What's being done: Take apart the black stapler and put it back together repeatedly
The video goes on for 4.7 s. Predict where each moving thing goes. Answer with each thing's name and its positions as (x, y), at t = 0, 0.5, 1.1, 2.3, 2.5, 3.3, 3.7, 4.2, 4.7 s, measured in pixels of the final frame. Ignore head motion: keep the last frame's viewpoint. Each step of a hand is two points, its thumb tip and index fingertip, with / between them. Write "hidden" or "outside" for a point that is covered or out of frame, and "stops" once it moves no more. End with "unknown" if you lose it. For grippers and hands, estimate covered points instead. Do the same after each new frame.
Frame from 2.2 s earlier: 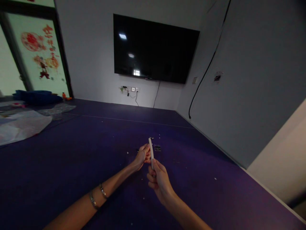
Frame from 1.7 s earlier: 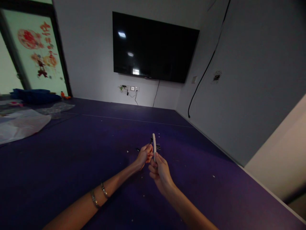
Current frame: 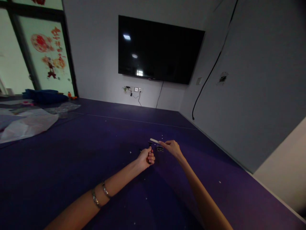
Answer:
razor with grey and black handle: (150, 150) (151, 152) (150, 152) (152, 154) (153, 153) (152, 142) (145, 138) (146, 140) (147, 143)
white toothbrush: (159, 142) (158, 143) (160, 144) (161, 145) (161, 145) (168, 135) (164, 151) (157, 160) (157, 161)
left hand: (151, 148)/(152, 151) (152, 150)/(152, 154) (151, 150)/(152, 154) (153, 152)/(154, 156) (154, 152)/(154, 156) (154, 142)/(156, 143) (148, 136)/(150, 138) (149, 138)/(150, 140) (151, 141)/(152, 143)
right hand: (161, 142)/(164, 149) (159, 142)/(164, 149) (160, 143)/(165, 151) (161, 144)/(165, 150) (162, 144)/(166, 150) (168, 138)/(167, 137) (163, 146)/(163, 150) (157, 156)/(158, 156) (163, 147)/(161, 146)

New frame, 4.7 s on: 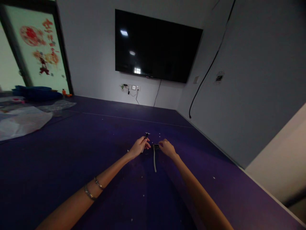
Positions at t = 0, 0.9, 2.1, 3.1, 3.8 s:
razor with grey and black handle: (145, 141) (144, 144) (148, 148) stops
dark razor head cartridge: hidden (159, 141) (152, 138) stops
left hand: (148, 140)/(149, 141) (147, 140)/(149, 142) (154, 150)/(149, 148) stops
right hand: (160, 145)/(159, 145) (162, 143)/(158, 142) (156, 139)/(152, 138) stops

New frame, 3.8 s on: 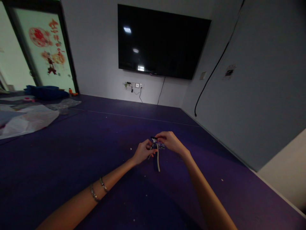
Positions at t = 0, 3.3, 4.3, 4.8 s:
black razor cartridge: hidden (142, 148) (150, 144) (158, 141)
left hand: (158, 150)/(152, 147) (141, 147)/(142, 150) (149, 145)/(150, 146) (156, 144)/(159, 139)
right hand: (160, 139)/(154, 139) (160, 143)/(161, 145) (154, 144)/(152, 144) (166, 141)/(164, 141)

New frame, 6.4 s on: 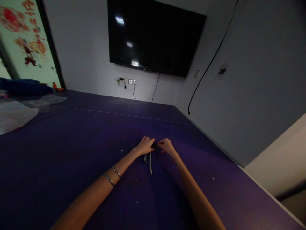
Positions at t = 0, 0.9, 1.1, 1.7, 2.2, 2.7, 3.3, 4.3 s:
razor with grey and black handle: (145, 157) (145, 157) (145, 157) (145, 157) (146, 152) (142, 150) (150, 151) (186, 159)
left hand: (154, 150)/(155, 142) (154, 150)/(155, 142) (154, 150)/(155, 143) (148, 149)/(147, 147) (148, 156)/(146, 156) (143, 152)/(140, 157) (153, 154)/(150, 156) (151, 157)/(149, 158)
right hand: (159, 145)/(156, 145) (158, 146)/(155, 146) (159, 144)/(156, 143) (164, 144)/(163, 142) (164, 144)/(163, 142) (165, 142)/(164, 138) (151, 147)/(152, 146) (185, 154)/(185, 155)

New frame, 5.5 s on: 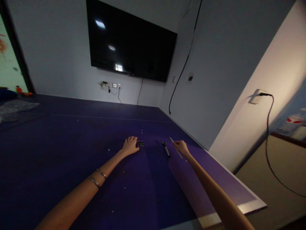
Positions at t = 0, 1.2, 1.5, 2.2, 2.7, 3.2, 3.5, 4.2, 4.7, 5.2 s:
bunch of razor cartridges: (140, 144) (151, 148) (159, 147) (175, 148) stops
left hand: (138, 147)/(138, 140) (149, 151)/(150, 143) (153, 153)/(153, 143) (138, 150)/(139, 145) (127, 150)/(128, 144) (103, 148)/(104, 141) (104, 150)/(106, 145) stops
right hand: (173, 143)/(172, 146) (157, 154)/(154, 142) (161, 152)/(158, 144) (177, 152)/(173, 147) (175, 147)/(171, 140) (149, 154)/(149, 148) (150, 154)/(150, 150) (150, 155)/(150, 150) (153, 152)/(152, 147) (168, 150)/(167, 152)

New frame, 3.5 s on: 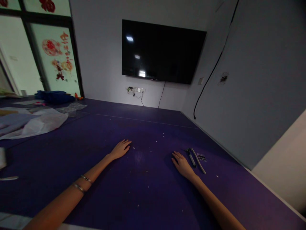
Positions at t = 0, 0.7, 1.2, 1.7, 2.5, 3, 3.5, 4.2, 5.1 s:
razor with grey and black handle: (191, 158) (191, 158) (191, 158) (191, 158) (190, 157) (175, 143) (164, 143) (146, 145) (147, 144)
left hand: (130, 147)/(131, 142) (129, 148)/(131, 144) (129, 148)/(131, 144) (129, 148)/(131, 144) (128, 148)/(131, 144) (158, 147)/(159, 148) (168, 145)/(164, 152) (147, 146)/(144, 149) (148, 149)/(145, 151)
right hand: (172, 159)/(172, 154) (173, 159)/(172, 154) (176, 157)/(174, 152) (193, 158)/(192, 160) (192, 162)/(190, 162) (179, 150)/(176, 151) (168, 154)/(164, 151) (193, 157)/(191, 153) (197, 161)/(200, 166)

